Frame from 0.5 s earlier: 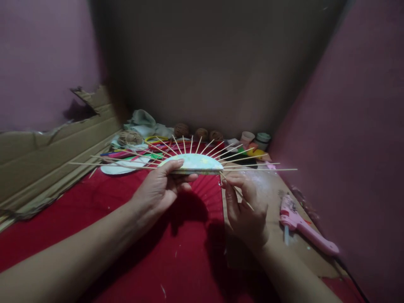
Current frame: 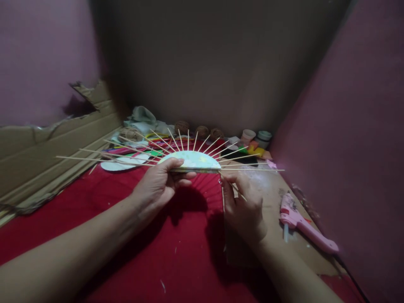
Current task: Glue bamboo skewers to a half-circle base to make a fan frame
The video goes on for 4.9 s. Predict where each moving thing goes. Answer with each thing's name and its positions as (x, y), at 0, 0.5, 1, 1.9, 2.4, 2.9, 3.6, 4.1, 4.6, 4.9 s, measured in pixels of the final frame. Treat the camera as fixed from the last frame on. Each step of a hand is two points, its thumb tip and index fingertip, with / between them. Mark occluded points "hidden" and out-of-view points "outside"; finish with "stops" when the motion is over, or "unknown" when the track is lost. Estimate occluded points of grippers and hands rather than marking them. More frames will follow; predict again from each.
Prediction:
half-circle fan frame with bamboo skewers: (190, 162) (191, 162) (190, 162) (189, 163) (191, 165) (191, 166) (190, 164) (190, 164) (188, 161) (181, 150)
short bamboo stick: (232, 186) (237, 187) (236, 190) (235, 190) (236, 191) (237, 195) (238, 187) (239, 188) (238, 185) (235, 178)
left hand: (183, 164)/(181, 159) (183, 162)/(182, 158) (183, 163)/(183, 158) (183, 164)/(181, 158) (183, 165)/(182, 162) (184, 165)/(182, 159) (182, 164)/(181, 160) (183, 162)/(182, 159) (183, 160)/(182, 159) (175, 152)/(176, 149)

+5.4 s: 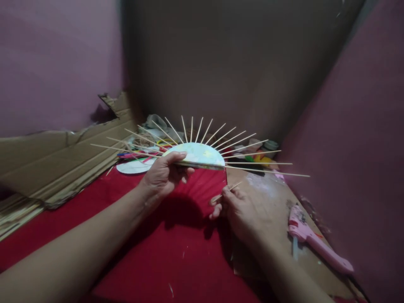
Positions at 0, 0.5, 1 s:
half-circle fan frame with bamboo skewers: (195, 155) (199, 158) (206, 163)
short bamboo stick: (227, 191) (224, 196) (212, 195)
left hand: (187, 156)/(187, 152) (190, 158)/(192, 153) (200, 165)/(203, 164)
right hand: (222, 185)/(224, 194) (218, 191)/(220, 201) (216, 192)/(212, 198)

